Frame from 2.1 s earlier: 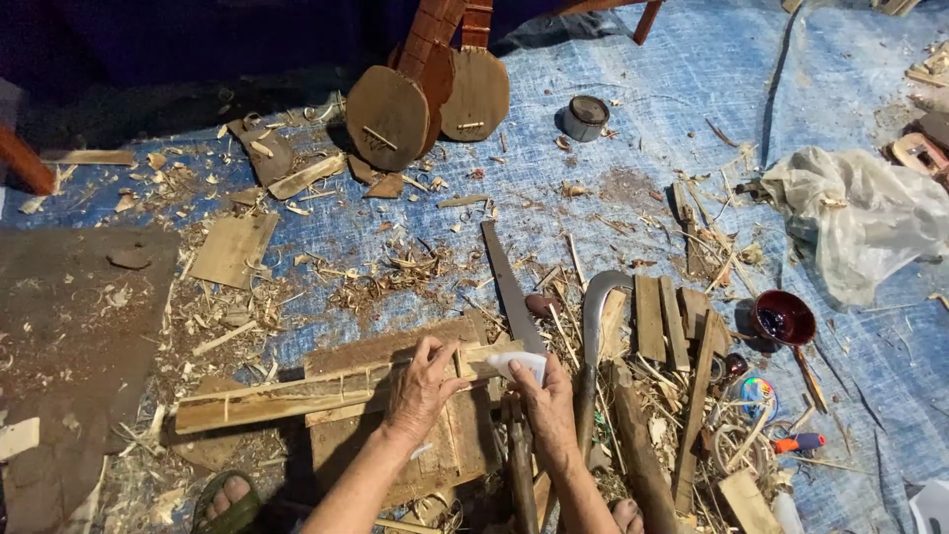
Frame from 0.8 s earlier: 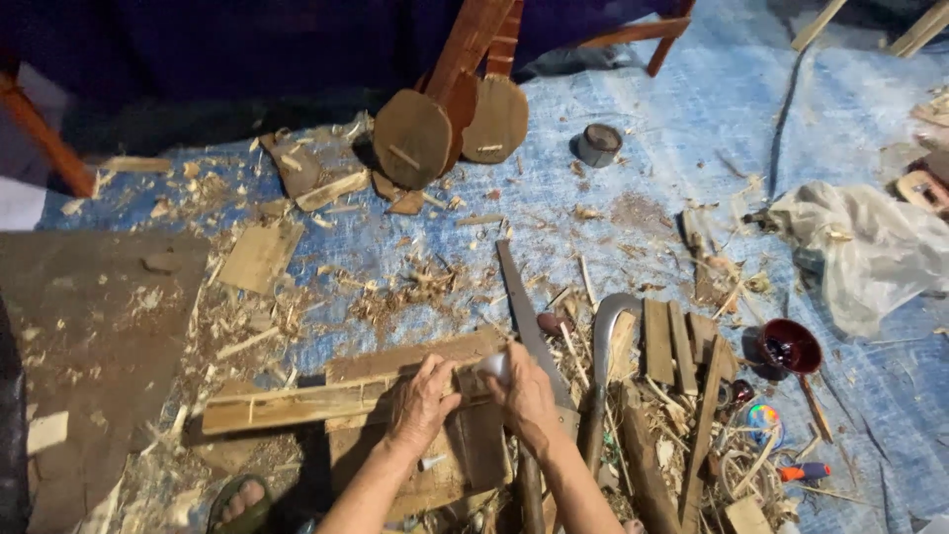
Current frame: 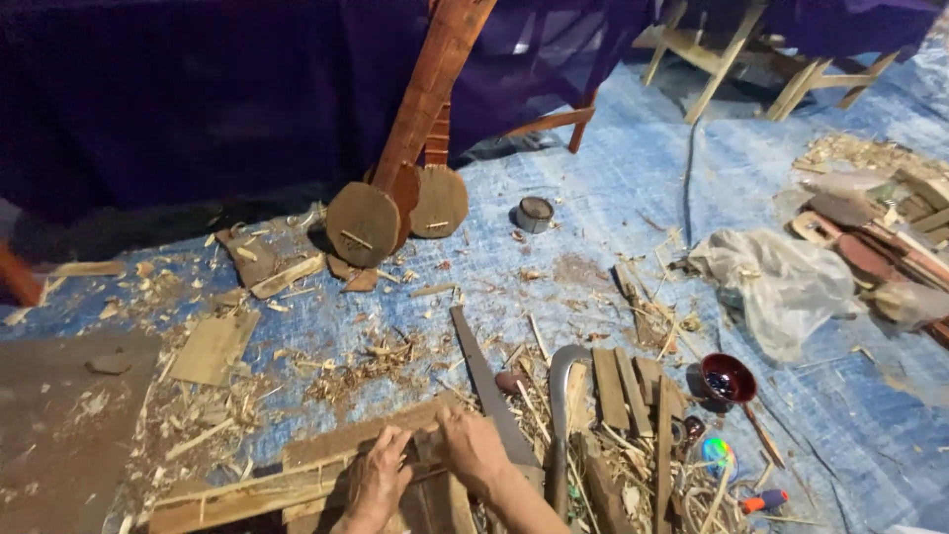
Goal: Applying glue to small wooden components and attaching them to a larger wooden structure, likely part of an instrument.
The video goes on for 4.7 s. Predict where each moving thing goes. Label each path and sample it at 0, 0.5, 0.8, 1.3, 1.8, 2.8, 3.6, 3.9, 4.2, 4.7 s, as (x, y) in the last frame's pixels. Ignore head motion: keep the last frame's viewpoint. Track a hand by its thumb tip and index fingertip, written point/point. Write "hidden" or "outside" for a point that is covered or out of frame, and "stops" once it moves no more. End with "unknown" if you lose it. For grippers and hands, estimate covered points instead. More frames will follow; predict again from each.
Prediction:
small white glue bottle: hidden hidden hidden (493, 436) (481, 441) (448, 442) (494, 441) (491, 446) (486, 444) (484, 443)
left hand: (403, 474)/(411, 438) (406, 474)/(410, 444) (416, 452)/(407, 454) (434, 463)/(433, 434) (431, 466)/(437, 428) (410, 468)/(390, 425) (434, 463)/(427, 428) (435, 464)/(430, 438) (431, 460)/(430, 427) (434, 463)/(425, 422)
right hand: (439, 430)/(444, 423) (449, 451)/(439, 424) (450, 451)/(446, 438) (481, 437)/(488, 433) (467, 443)/(476, 442) (447, 434)/(442, 435) (500, 436)/(496, 441) (495, 438)/(492, 445) stops

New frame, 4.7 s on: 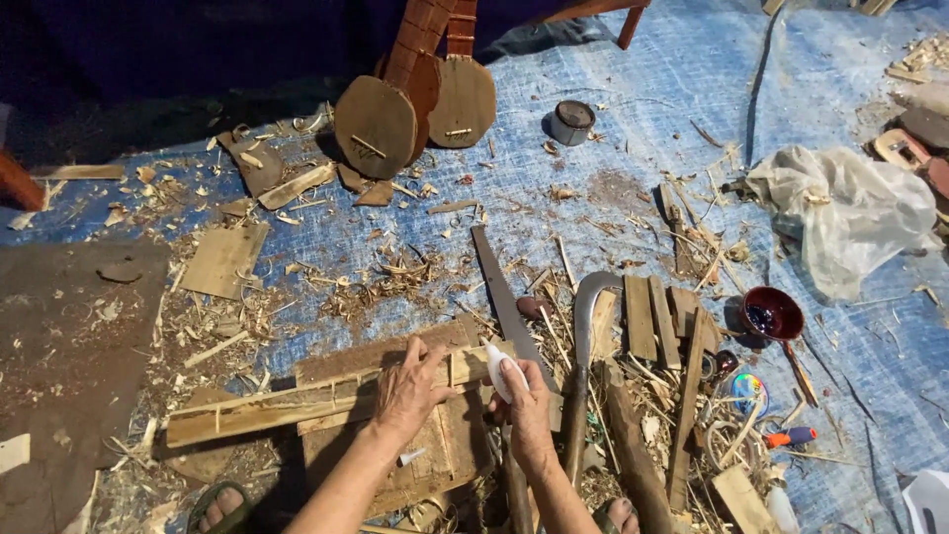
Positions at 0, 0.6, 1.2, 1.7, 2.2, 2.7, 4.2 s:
small white glue bottle: (503, 372) (499, 371) (463, 372) (476, 365) (440, 381) (435, 368) (444, 384)
left hand: (450, 387)/(442, 347) (450, 388)/(443, 345) (448, 385)/(438, 355) (398, 391)/(394, 360) (402, 390)/(406, 367) (395, 365)/(380, 374) (400, 364)/(383, 372)
right hand: (508, 366)/(506, 371) (504, 365)/(502, 370) (467, 366)/(464, 370) (473, 360)/(471, 363) (435, 383)/(454, 382) (430, 368)/(449, 362) (440, 388)/(453, 375)

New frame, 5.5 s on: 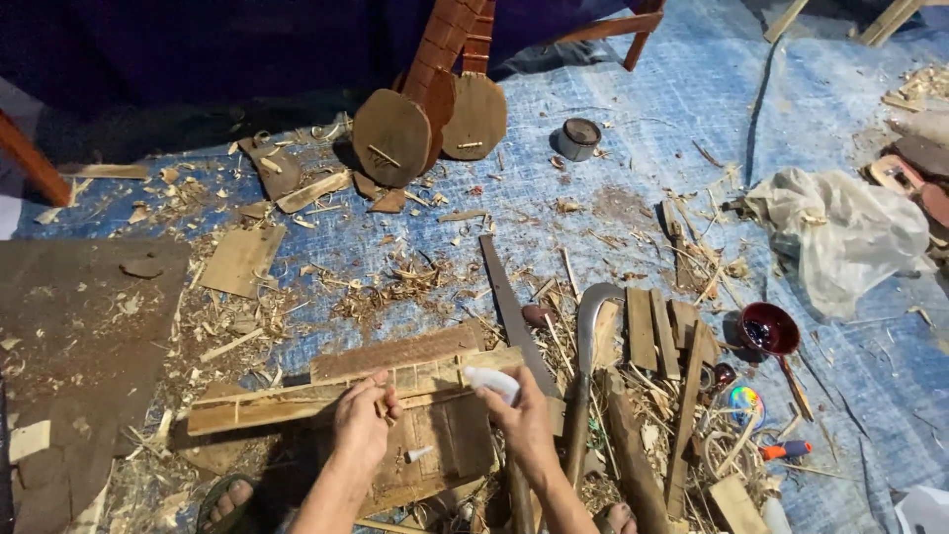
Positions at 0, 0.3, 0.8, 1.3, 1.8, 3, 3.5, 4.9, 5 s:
small white glue bottle: (494, 384) (462, 382) (481, 371) (511, 374) (447, 428) (454, 422) (528, 384) (517, 387) (520, 381)
small wooden fret stick: (383, 411) (391, 407) (415, 390) (437, 375) (435, 378) (434, 374) (433, 373) (438, 375) (456, 376)
left hand: (380, 389)/(383, 371) (387, 380)/(388, 366) (408, 372)/(409, 362) (433, 359)/(434, 359) (431, 359)/(433, 359) (427, 365)/(428, 342) (439, 392)/(432, 341) (428, 362)/(416, 331) (421, 355)/(407, 326)
right hand: (481, 393)/(493, 378) (463, 393)/(474, 373) (471, 374)/(484, 374) (502, 376)/(511, 371) (440, 437)/(443, 381) (448, 433)/(447, 384) (530, 383)/(532, 377) stops

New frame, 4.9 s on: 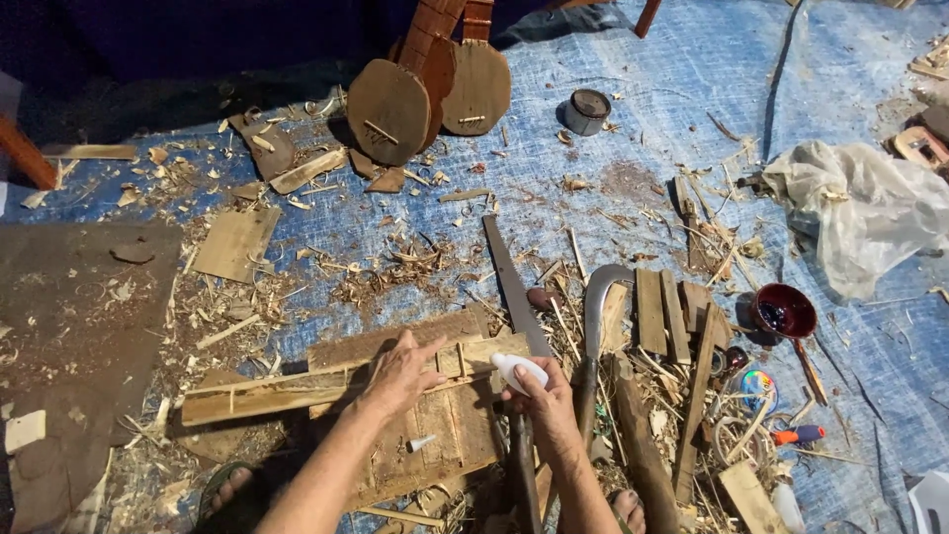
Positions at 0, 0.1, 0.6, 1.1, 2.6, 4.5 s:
small white glue bottle: (519, 372) (522, 367) (612, 295) (947, 304) (798, 480) (705, 360)
left hand: (427, 346)/(415, 313) (420, 339)/(405, 309) (293, 244)/(295, 246) (234, 329)/(274, 351) unknown
right hand: (530, 369)/(529, 361) (534, 366)/(532, 357) (639, 293)/(622, 293) outside (832, 488)/(817, 488) (721, 398)/(712, 352)

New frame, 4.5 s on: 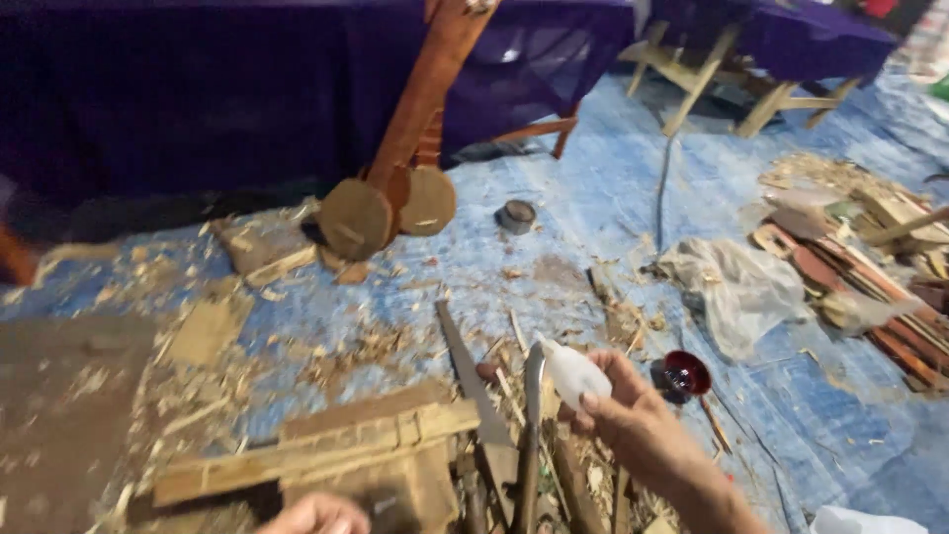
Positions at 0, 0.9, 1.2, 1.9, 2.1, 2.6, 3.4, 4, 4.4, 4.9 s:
small white glue bottle: (574, 375) (409, 424) (381, 424) (400, 414) (401, 414) (392, 411) (396, 412) (398, 401) stops
left hand: (344, 525)/(352, 530) outside outside/(274, 508) (185, 518)/(250, 505) (192, 522)/(256, 509) (197, 511)/(261, 505) (206, 491)/(257, 483) (304, 439)/(305, 445) (356, 434)/(350, 441) (353, 431)/(347, 433)
right hand: (585, 401)/(579, 371) (403, 431)/(414, 423) (373, 432)/(390, 416) (394, 420)/(407, 408) (394, 419)/(411, 404) (387, 422)/(396, 400) (389, 423)/(401, 404) (388, 402)/(403, 387) (385, 403)/(399, 386) (382, 402)/(395, 386)

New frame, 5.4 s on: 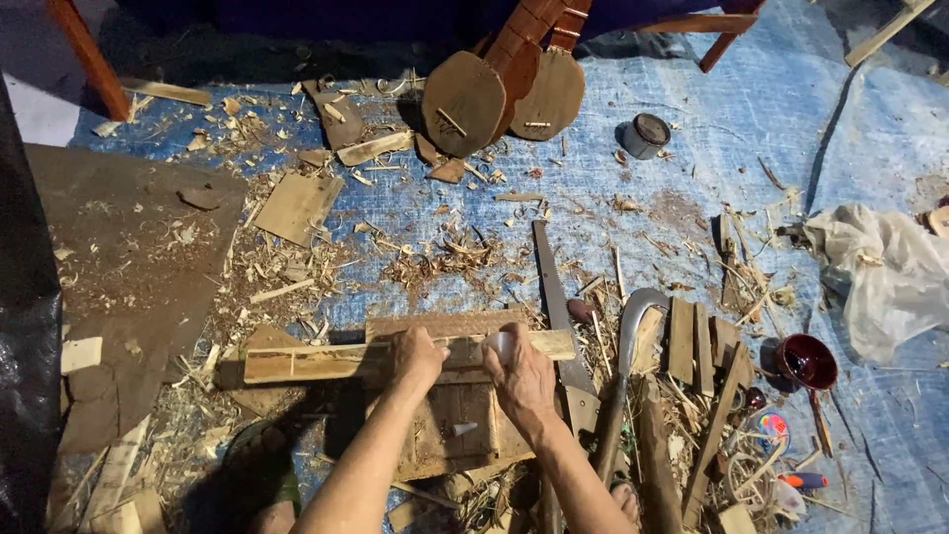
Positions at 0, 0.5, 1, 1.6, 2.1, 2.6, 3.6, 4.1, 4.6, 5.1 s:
small white glue bottle: (498, 347) (506, 348) (524, 354) (535, 366) (568, 329) (583, 325) (510, 352) (497, 344) (499, 347) (501, 353)
right hand: (484, 348)/(500, 333) (495, 347)/(503, 333) (540, 333)/(519, 342) (553, 339)/(521, 351) (593, 353)/(563, 313) (607, 356)/(556, 317) (500, 352)/(523, 357) (482, 341)/(506, 342) (481, 346)/(507, 349) (483, 353)/(509, 354)

